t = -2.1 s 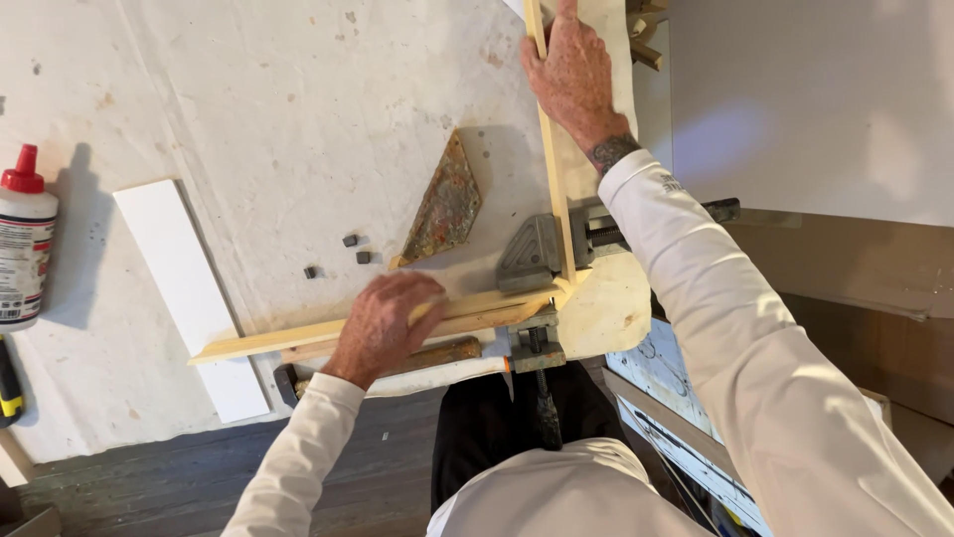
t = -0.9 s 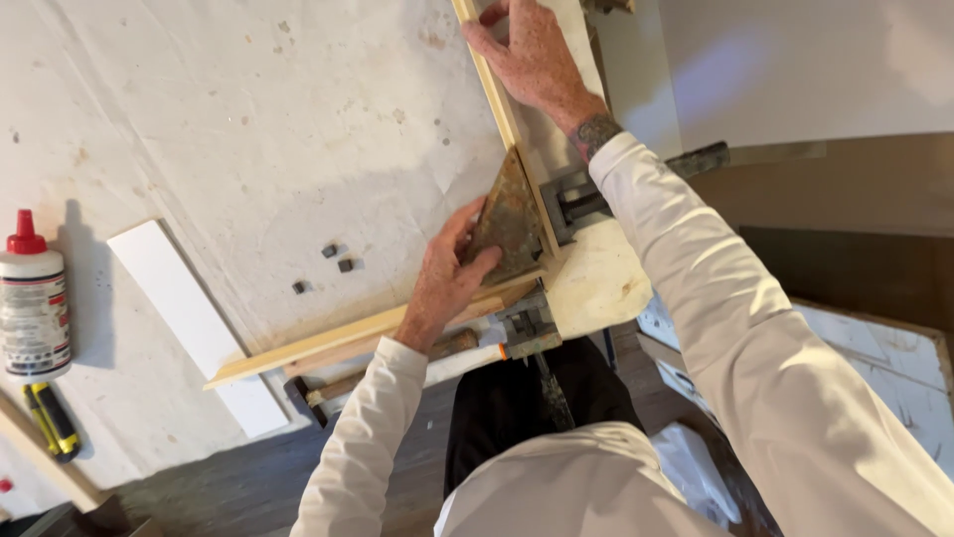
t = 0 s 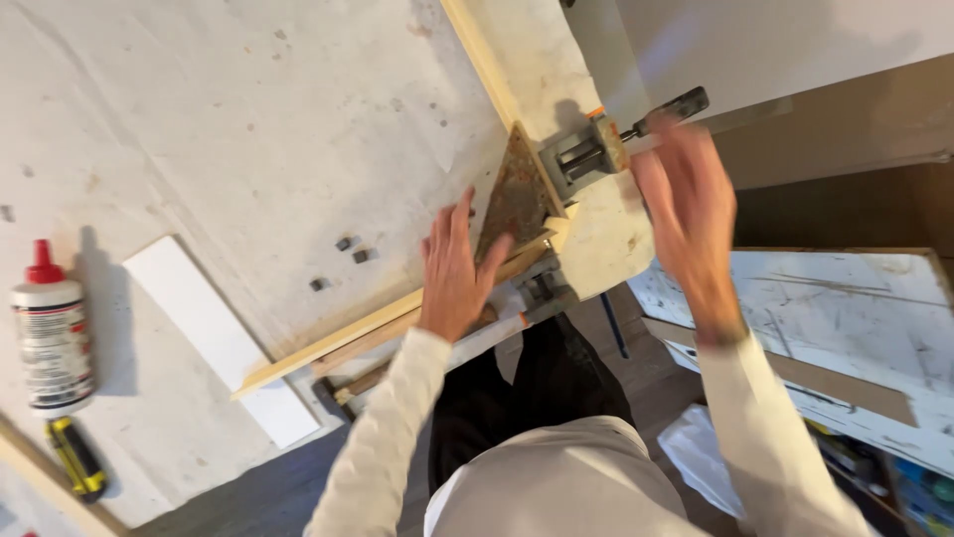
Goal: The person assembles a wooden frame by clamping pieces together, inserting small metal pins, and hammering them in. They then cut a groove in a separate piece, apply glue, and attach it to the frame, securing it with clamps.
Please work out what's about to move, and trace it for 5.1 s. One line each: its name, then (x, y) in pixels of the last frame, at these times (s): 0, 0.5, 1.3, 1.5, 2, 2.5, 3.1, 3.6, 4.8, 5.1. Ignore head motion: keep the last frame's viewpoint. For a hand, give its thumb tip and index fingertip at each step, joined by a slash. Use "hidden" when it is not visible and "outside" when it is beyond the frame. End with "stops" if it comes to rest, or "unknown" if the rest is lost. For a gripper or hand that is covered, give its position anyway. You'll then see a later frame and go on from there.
paint-stained triangular metal plate: (519, 197) (511, 193) (511, 193) (511, 193) (511, 193) (511, 193) (512, 174) (514, 167) (506, 177) (509, 179)
short wooden spacer strip: (405, 324) (469, 300) (527, 247) (533, 249) (532, 248) (534, 236) (432, 311) stops
left hand: (505, 250)/(470, 207) (455, 320)/(474, 309) (524, 278)/(533, 253) (520, 268)/(530, 253) (522, 270)/(529, 256) (523, 266)/(534, 251) (545, 261)/(551, 199) (545, 239)/(550, 202) (546, 239)/(546, 205) (543, 242)/(544, 210)
right hand: (633, 165)/(636, 137) (575, 368)/(587, 342) (577, 353)/(550, 364) (562, 390)/(585, 363) (582, 363)/(562, 369) (544, 350)/(573, 377) (464, 45)/(473, 27) (584, 104)/(565, 66) (663, 101)/(658, 115) (679, 126)/(654, 101)

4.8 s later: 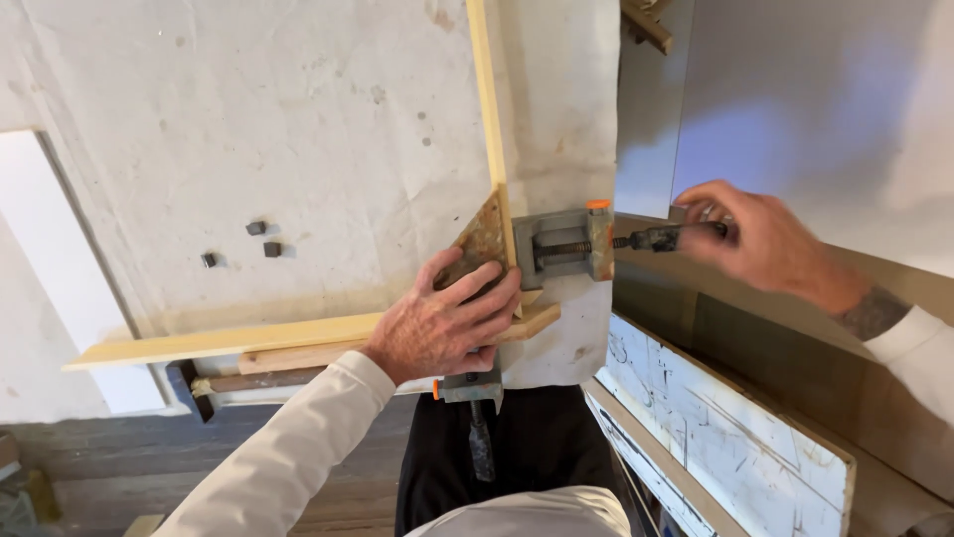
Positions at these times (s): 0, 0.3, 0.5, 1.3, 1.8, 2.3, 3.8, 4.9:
paint-stained triangular metal plate: (483, 242) (482, 245) (486, 244) (490, 239) (487, 238) (502, 230) (493, 259) (493, 259)
mitred pale wooden frame strip: (291, 333) (291, 333) (291, 333) (291, 333) (291, 333) (291, 333) (372, 332) (365, 319)
short wooden spacer strip: (335, 355) (335, 355) (335, 355) (335, 355) (335, 355) (335, 355) (418, 352) (397, 349)
grey screw clamp with black handle: (473, 394) (473, 394) (473, 394) (473, 394) (473, 394) (485, 381) (503, 469) (503, 469)
grey screw clamp with black handle: (599, 243) (603, 245) (606, 245) (621, 235) (598, 250) stops
left hand: (494, 335)/(510, 301) (491, 336)/(505, 305) (494, 340)/(508, 306) (494, 342)/(503, 318) (490, 353)/(510, 315) (505, 355)/(526, 309) (358, 344)/(374, 314) (355, 340)/(377, 315)
right hand: (692, 226)/(680, 235) (695, 259)/(682, 221) (696, 224)/(689, 250) (659, 245)/(683, 249) (656, 282)/(669, 248) (471, 423)/(486, 465) (441, 364)/(533, 339) (456, 364)/(498, 352)

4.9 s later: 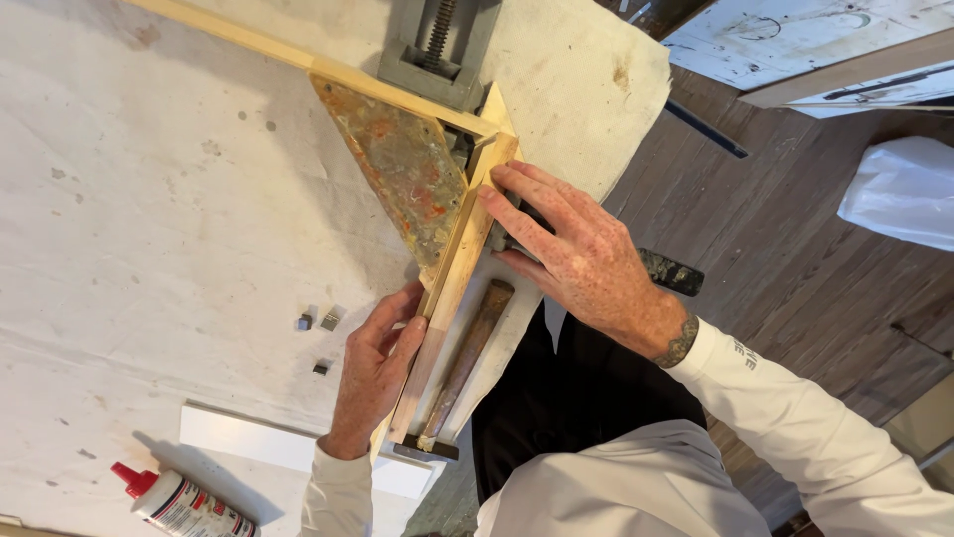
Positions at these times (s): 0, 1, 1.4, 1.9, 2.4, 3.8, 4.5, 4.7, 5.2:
mitred pale wooden frame strip: (429, 295) (441, 294) (427, 321) (405, 366) (419, 340) stops
short wooden spacer strip: (449, 291) (448, 284) (478, 185) (451, 311) (432, 406) stops
grey screw clamp with black handle: (663, 272) (663, 272) (663, 272) (663, 272) (663, 272) (578, 232) (570, 225) stops
left hand: (421, 320)/(424, 284) (423, 312)/(428, 277) (463, 225)/(471, 160) (486, 199)/(494, 118) (493, 211)/(500, 123) (468, 177)/(488, 104) (478, 189)/(479, 85) (546, 219)/(541, 116) (572, 267)/(518, 282)
right hand: (496, 245)/(486, 195) (500, 243)/(480, 168) (488, 231)/(478, 170) (500, 235)/(494, 171) (553, 281)/(565, 200) (617, 275)/(658, 273) (607, 275)/(644, 274) (602, 270)/(625, 277) (578, 151)/(555, 65)

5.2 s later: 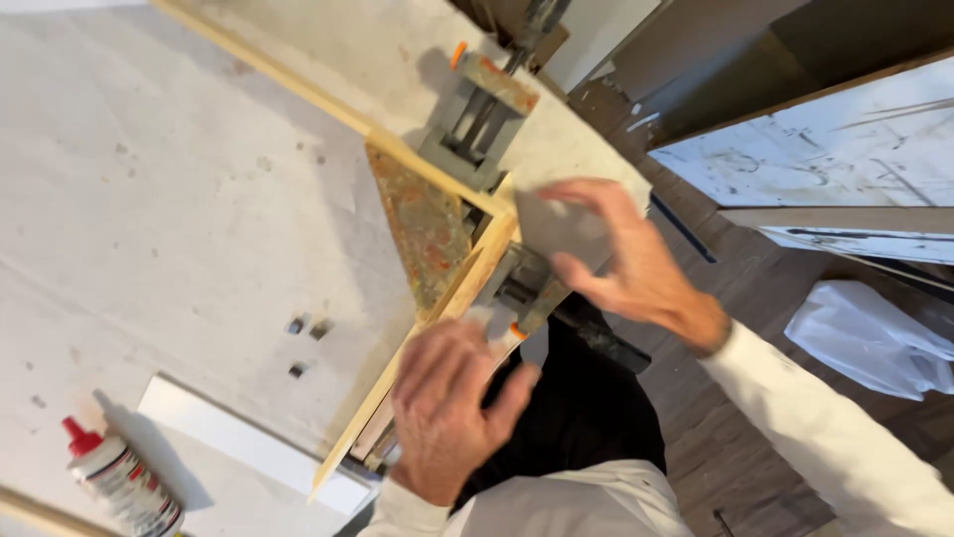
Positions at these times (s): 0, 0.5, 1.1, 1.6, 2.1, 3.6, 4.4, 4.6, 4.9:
grey screw clamp with black handle: (540, 303) (540, 303) (540, 303) (540, 303) (540, 303) (540, 303) (562, 311) (570, 307) (550, 328)
grey screw clamp with black handle: (498, 87) (498, 87) (498, 87) (498, 87) (498, 87) (498, 87) (554, 74) (552, 83) (543, 90)
left hand: (536, 357)/(493, 357) (475, 306)/(438, 256) (488, 323)/(435, 262) (490, 482)/(439, 432) outside outside (613, 299)/(630, 341) (616, 301)/(634, 326) (595, 343)/(592, 348)
right hand: (560, 262)/(557, 194) (520, 279)/(533, 172) (571, 292)/(587, 180) (688, 199)/(632, 200) (797, 364)/(687, 313) outside (591, 59)/(615, 36) (588, 64)/(616, 45) (589, 85)/(602, 42)

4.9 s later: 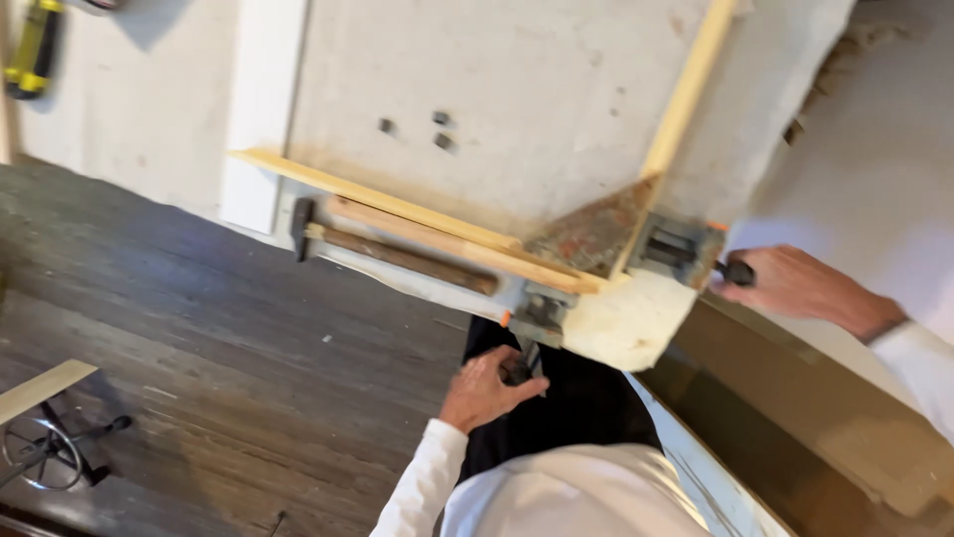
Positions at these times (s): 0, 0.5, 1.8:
grey screw clamp with black handle: (705, 258) (691, 241) (691, 241)
small metal V-pin: (386, 125) (390, 115) (509, 187)
left hand: (535, 368)/(520, 366) (390, 114)/(384, 114) (426, 172)/(427, 170)
right hand: (723, 291)/(751, 289) (633, 257)/(624, 233) (521, 195)/(522, 183)

